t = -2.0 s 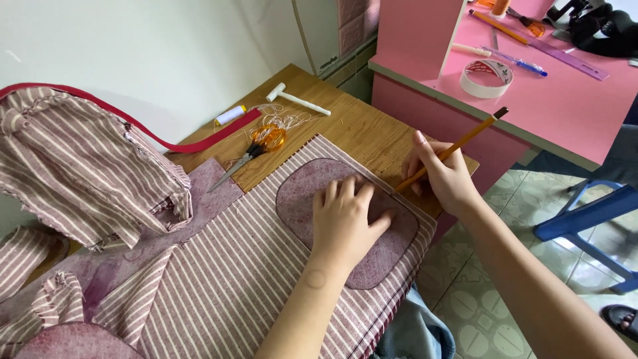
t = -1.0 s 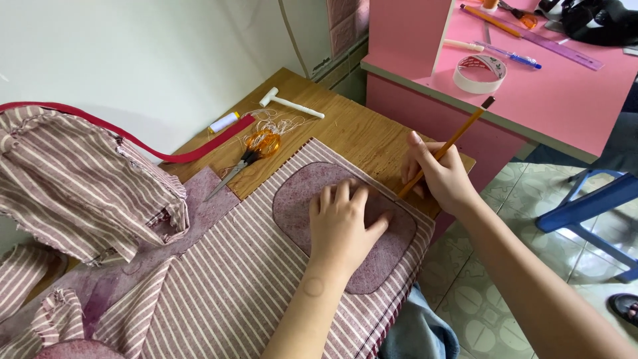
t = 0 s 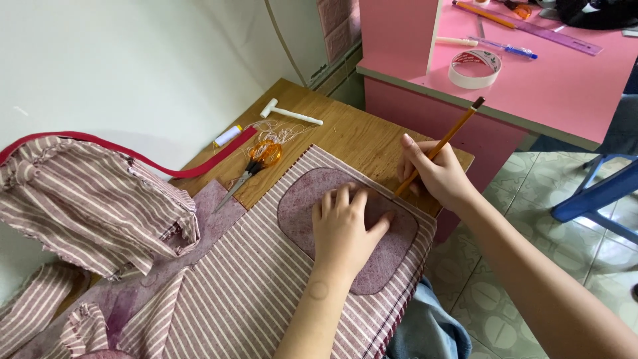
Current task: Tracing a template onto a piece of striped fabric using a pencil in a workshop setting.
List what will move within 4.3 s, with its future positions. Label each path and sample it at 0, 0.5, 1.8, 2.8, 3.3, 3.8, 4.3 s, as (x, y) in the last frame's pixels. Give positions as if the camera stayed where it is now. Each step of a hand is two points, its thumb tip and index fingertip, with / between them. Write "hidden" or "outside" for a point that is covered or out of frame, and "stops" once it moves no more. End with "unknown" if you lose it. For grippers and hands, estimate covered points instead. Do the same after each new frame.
orange pencil with dark end cap: (439, 149) (438, 147) (458, 158) (458, 163) stops
right hand: (402, 135)/(406, 179) (405, 134)/(411, 179) (407, 158)/(421, 185) (408, 163)/(422, 183) (413, 169)/(424, 184) (408, 162)/(435, 187) (413, 166)/(434, 189)

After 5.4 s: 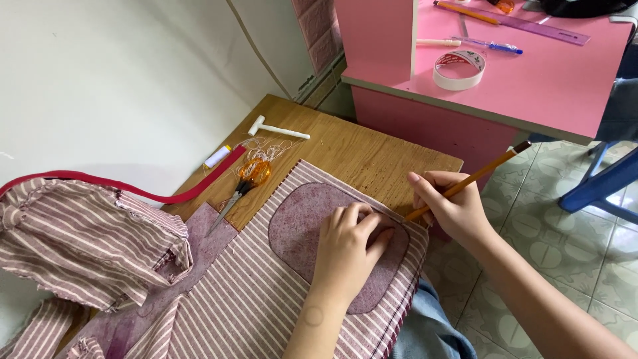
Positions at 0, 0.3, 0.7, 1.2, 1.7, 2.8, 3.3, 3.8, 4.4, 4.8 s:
orange pencil with dark end cap: (466, 182) (467, 181) (466, 181) (466, 180) (485, 196) (480, 199) (481, 200) (498, 235) (486, 230) (489, 240)
left hand: (385, 239)/(379, 220) (384, 239)/(379, 220) (384, 239)/(379, 220) (389, 235)/(379, 227) (397, 243)/(385, 219) (398, 245)/(383, 219) (399, 244)/(384, 219) (402, 247)/(387, 224) stops
right hand: (410, 175)/(417, 207) (410, 175)/(420, 208) (410, 175)/(420, 208) (413, 181)/(419, 207) (439, 176)/(425, 216) (427, 183)/(425, 225) (425, 186)/(427, 230) (425, 218)/(431, 230) (416, 207)/(424, 230) (418, 215)/(433, 238)

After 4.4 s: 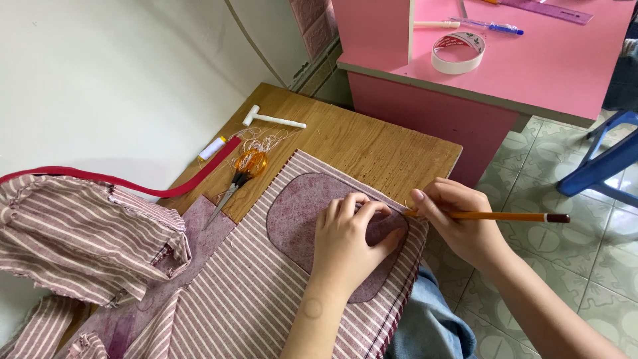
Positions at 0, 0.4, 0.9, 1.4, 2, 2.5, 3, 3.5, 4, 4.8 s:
orange pencil with dark end cap: (486, 215) (490, 225) (498, 236) (510, 246) (544, 260) (488, 322) (487, 323) (473, 334) (472, 334) (478, 324)
left hand: (403, 236)/(386, 215) (404, 236)/(386, 215) (403, 235)/(386, 216) (401, 234)/(385, 216) (397, 242)/(384, 216) (393, 241)/(384, 217) (387, 255)/(381, 223) (382, 269)/(382, 222) stops
right hand: (416, 193)/(424, 217) (417, 201)/(433, 224) (424, 209)/(439, 233) (432, 222)/(448, 246) (481, 230)/(479, 244) (429, 303)/(425, 294) (418, 315)/(415, 303) (406, 315)/(407, 312) (406, 313)/(405, 312) (411, 305)/(409, 302)

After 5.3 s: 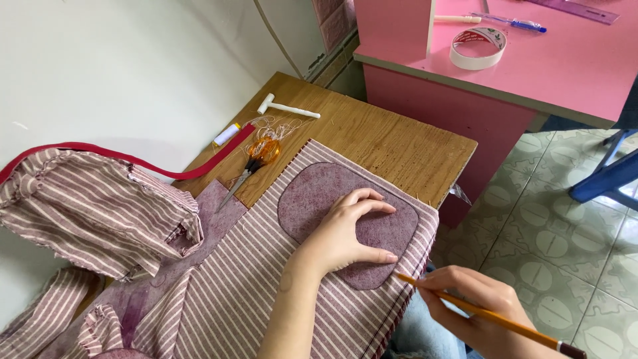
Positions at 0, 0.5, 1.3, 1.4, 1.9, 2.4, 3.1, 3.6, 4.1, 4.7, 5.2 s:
orange pencil with dark end cap: (489, 314) (492, 308) (509, 282) (507, 291) (503, 297) (505, 295) (505, 294) (502, 324) (507, 289) (506, 298) (501, 303)
right hand: (423, 295)/(421, 291) (426, 289)/(425, 285) (443, 267)/(441, 260) (441, 273)/(437, 266) (440, 277)/(435, 270) (442, 275)/(436, 268) (440, 275)/(436, 269) (433, 303)/(428, 300) (448, 269)/(442, 260) (442, 278)/(435, 272) (437, 284)/(430, 277)

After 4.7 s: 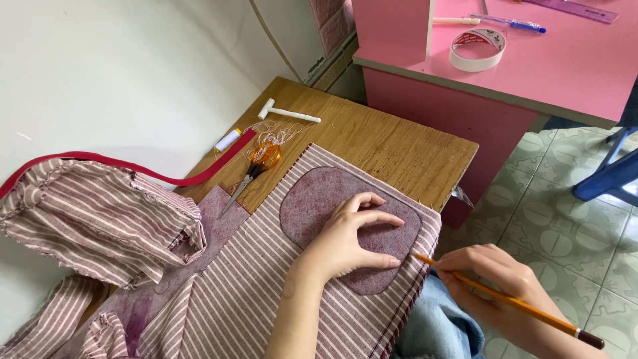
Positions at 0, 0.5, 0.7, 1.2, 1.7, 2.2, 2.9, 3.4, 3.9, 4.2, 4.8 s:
orange pencil with dark end cap: (508, 300) (503, 306) (503, 307) (506, 303) (510, 294) (522, 284) (515, 283) (516, 280) (517, 270) stops
left hand: (396, 264)/(401, 225) (395, 264)/(400, 225) (396, 265)/(401, 226) (396, 264)/(401, 226) (396, 264)/(401, 226) (397, 260)/(401, 226) (406, 240)/(399, 225) (411, 238)/(398, 225) stops
right hand: (444, 281)/(437, 274) (439, 287)/(432, 280) (437, 286)/(433, 282) (443, 283)/(437, 276) (447, 276)/(441, 268) (461, 260)/(455, 251) (453, 265)/(447, 257) (454, 263)/(448, 256) (456, 255)/(450, 248) stops

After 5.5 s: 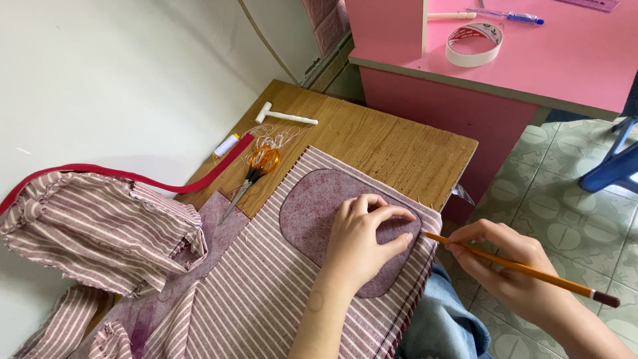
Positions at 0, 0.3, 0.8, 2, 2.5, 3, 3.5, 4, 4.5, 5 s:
orange pencil with dark end cap: (519, 268) (522, 256) (489, 156) (496, 190) (506, 203) (511, 215) (511, 224) (509, 231) (504, 236) (500, 243)
right hand: (456, 252)/(450, 248) (460, 236)/(448, 231) (411, 166)/(440, 187) (415, 190)/(443, 207) (422, 200)/(452, 217) (426, 207)/(456, 226) (425, 216)/(454, 234) (424, 224)/(451, 242) (419, 226)/(448, 243) (417, 228)/(445, 245)

